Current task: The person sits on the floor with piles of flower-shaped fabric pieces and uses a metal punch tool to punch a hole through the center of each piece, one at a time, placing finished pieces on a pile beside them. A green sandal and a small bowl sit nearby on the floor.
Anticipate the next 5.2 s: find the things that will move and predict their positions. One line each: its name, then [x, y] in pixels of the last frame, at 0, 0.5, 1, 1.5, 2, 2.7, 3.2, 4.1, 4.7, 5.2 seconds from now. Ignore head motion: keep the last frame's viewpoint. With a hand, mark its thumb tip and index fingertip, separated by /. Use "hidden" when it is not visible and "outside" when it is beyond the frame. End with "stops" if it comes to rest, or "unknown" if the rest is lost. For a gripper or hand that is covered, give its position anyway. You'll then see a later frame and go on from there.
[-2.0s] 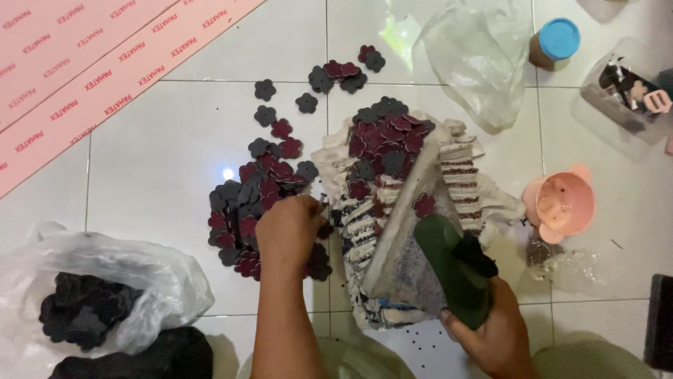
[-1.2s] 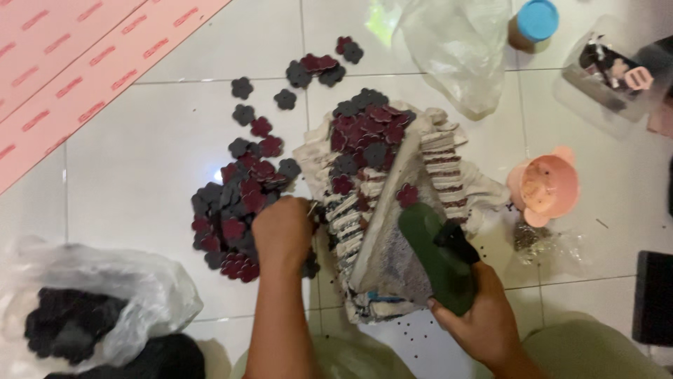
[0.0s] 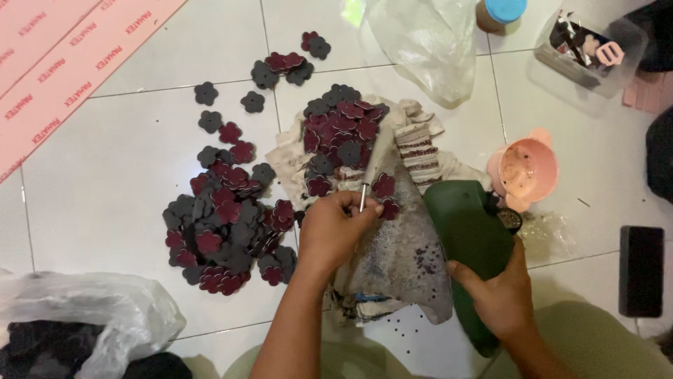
green shoe last: [469, 247] [453, 248] [444, 245] [441, 235] [440, 235] [469, 233] [435, 234] [515, 231] [533, 234] [465, 251]
metal punch tool: [363, 198] [365, 198] [365, 188] [361, 183] [364, 184] [404, 207] [402, 208] [397, 208] [398, 208] [387, 205]
left hand: [376, 212]/[370, 212] [379, 208]/[371, 208] [379, 193]/[380, 178] [366, 184]/[373, 172] [377, 188]/[384, 176] [395, 215]/[412, 194] [383, 224]/[389, 217] [391, 216]/[395, 203] [394, 216]/[393, 206] [387, 212]/[390, 198]
right hand: [454, 265]/[491, 233] [440, 270]/[476, 224] [433, 269]/[470, 225] [434, 268]/[472, 217] [431, 266]/[472, 216] [459, 284]/[494, 227] [441, 295]/[478, 224] [476, 295]/[544, 215] [467, 303]/[505, 215] [450, 308]/[488, 245]

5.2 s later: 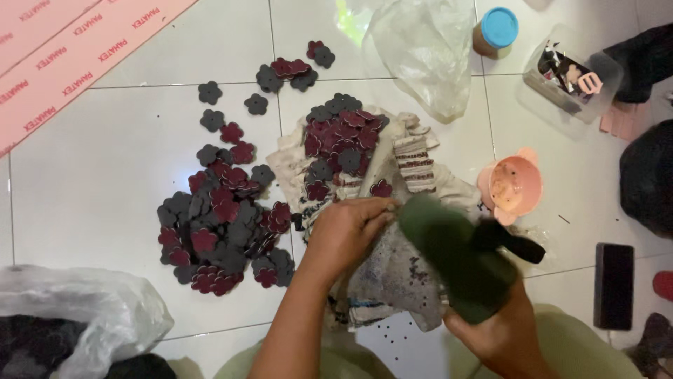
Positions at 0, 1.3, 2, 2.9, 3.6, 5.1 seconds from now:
green shoe last: [461, 258] [409, 283] stops
metal punch tool: [390, 210] [309, 160] [360, 189] [344, 181] [145, 176] [62, 196]
maroon flower piece: hidden [390, 205] [379, 191] [403, 175] [389, 171] hidden
left hand: [390, 216]/[393, 203] [324, 160]/[323, 152] [373, 203]/[370, 205] [346, 180]/[348, 171] [121, 169]/[124, 153] [39, 192]/[45, 177]
right hand: [445, 312]/[482, 253] [403, 207]/[409, 182] [394, 201]/[394, 188] [407, 178]/[407, 167] [368, 181]/[375, 161] [164, 146]/[146, 108]

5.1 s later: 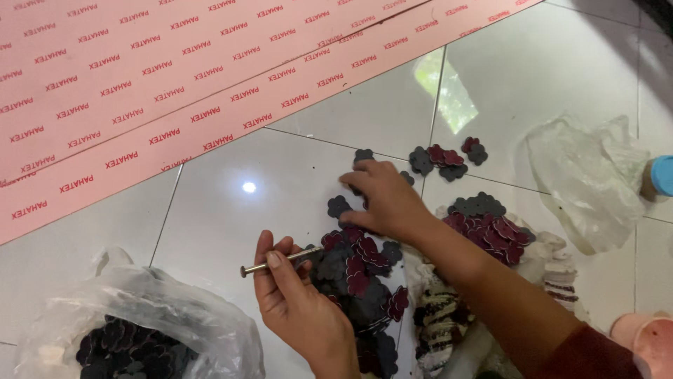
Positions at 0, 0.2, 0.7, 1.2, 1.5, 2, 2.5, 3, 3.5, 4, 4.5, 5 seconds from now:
metal punch tool: [281, 261] [284, 257] [288, 256] [288, 256] [287, 257] [296, 253] [297, 252] [346, 242] [372, 247] [394, 249] [411, 247] [480, 273]
dark gray flower piece: [339, 206] [339, 205] [342, 200] [352, 197] stops
gray and maroon flower piece: [364, 157] [364, 157] [364, 157] [364, 157] [364, 158] [414, 163] [379, 212] [474, 235] [542, 331] [522, 338] [503, 346] [503, 346]
maroon flower piece: [375, 205] [375, 205] [375, 205] [375, 205] [375, 205] [375, 205] [384, 218] [447, 228] [531, 326] stops
left hand: [271, 257]/[267, 235] [275, 252]/[272, 232] [278, 252]/[276, 232] [279, 251]/[277, 231] [279, 251]/[277, 231] [289, 248]/[286, 228] [290, 246]/[287, 227] [338, 232]/[339, 215] [367, 238]/[364, 220] [394, 239]/[387, 221] [409, 240]/[404, 223] [477, 262]/[479, 252]
right hand: [348, 219]/[345, 180] [342, 222]/[331, 193] [340, 200]/[340, 181] [416, 186]/[420, 170] [365, 172]/[365, 147] [412, 196]/[407, 162] [380, 238]/[369, 206] [462, 251]/[459, 227] [547, 344]/[552, 316] [573, 358]/[571, 336] [579, 351]/[585, 325] outside/[590, 364]

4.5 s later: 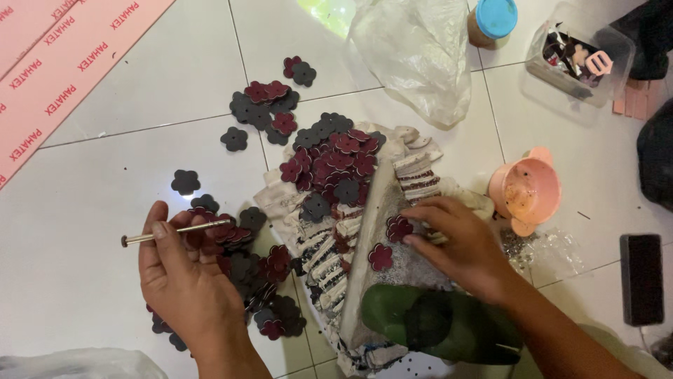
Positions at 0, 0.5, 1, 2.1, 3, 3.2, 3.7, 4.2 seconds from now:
green shoe last: [436, 321] [436, 321] [406, 317] [430, 327] [438, 325] stops
metal punch tool: [176, 232] [284, 216] [417, 213] [606, 187] [409, 251] [403, 246] [412, 244] [437, 245]
left hand: [154, 229]/[161, 207] [270, 209]/[281, 194] [446, 208]/[435, 192] [623, 185]/[610, 177] [428, 252]/[418, 237] [422, 247]/[416, 233] [422, 246]/[417, 232] [450, 248]/[446, 238]
right hand: [412, 243]/[409, 216] [435, 262]/[434, 246] outside/[494, 302] outside/[550, 301] outside/[491, 313] outside/[485, 311] outside/[486, 308] outside/[497, 304]

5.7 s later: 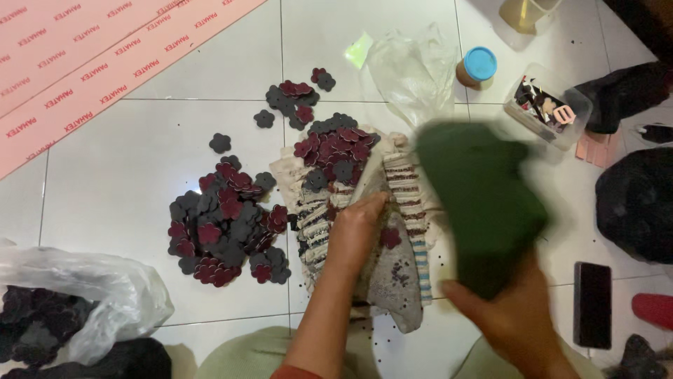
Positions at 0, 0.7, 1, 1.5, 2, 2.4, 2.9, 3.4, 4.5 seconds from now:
green shoe last: [484, 205] [587, 233] [425, 228] [430, 234] [424, 237] [427, 240] [428, 239] [429, 238] [480, 258]
metal punch tool: [385, 197] [388, 195] [387, 196] [384, 198] [336, 205] [350, 231] [350, 230] [364, 234] [367, 235]
left hand: [373, 210]/[384, 193] [371, 211]/[386, 195] [377, 209]/[384, 200] [384, 204]/[384, 193] [343, 206]/[347, 197] [358, 234]/[358, 225] [361, 234]/[360, 226] [372, 238]/[374, 228] [363, 249]/[367, 231]
right hand: [451, 286]/[488, 224] [461, 299]/[509, 237] [425, 283]/[446, 229] [431, 289]/[466, 231] [423, 290]/[458, 235] [426, 292]/[460, 236] [428, 290]/[461, 235] [428, 290]/[461, 235] [449, 330]/[492, 259]

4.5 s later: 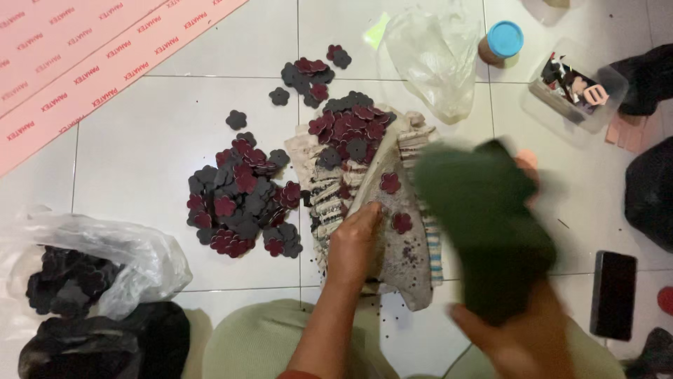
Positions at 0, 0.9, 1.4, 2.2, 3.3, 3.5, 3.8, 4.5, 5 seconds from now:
green shoe last: [489, 232] [508, 289] [417, 247] [455, 224] [473, 218] [471, 217] [471, 217] [467, 215] [460, 219]
metal punch tool: [376, 208] [376, 209] [370, 206] [388, 213] [396, 202] [397, 200] [391, 194] [397, 185] [401, 232]
gray and maroon flower piece: [376, 210] [376, 210] [376, 210] [376, 210] [376, 210] [381, 206] [388, 199] [408, 180] [411, 180]
maroon and gray flower piece: [402, 223] [402, 223] [402, 223] [402, 223] [402, 223] [402, 223] [402, 223] [402, 223] [407, 239]
left hand: [371, 222]/[376, 204] [368, 224]/[376, 206] [372, 213]/[373, 201] [397, 219]/[398, 212] [414, 220]/[417, 212] [394, 218]/[389, 211] [391, 206]/[387, 188] [401, 196]/[391, 183] [399, 240]/[396, 231]
right hand: [454, 302]/[502, 233] [426, 311]/[462, 249] [425, 298]/[452, 235] [450, 279]/[478, 229] [464, 264]/[488, 222] [462, 264]/[485, 226] [461, 263]/[485, 225] [460, 264]/[497, 214] [457, 267]/[482, 222]

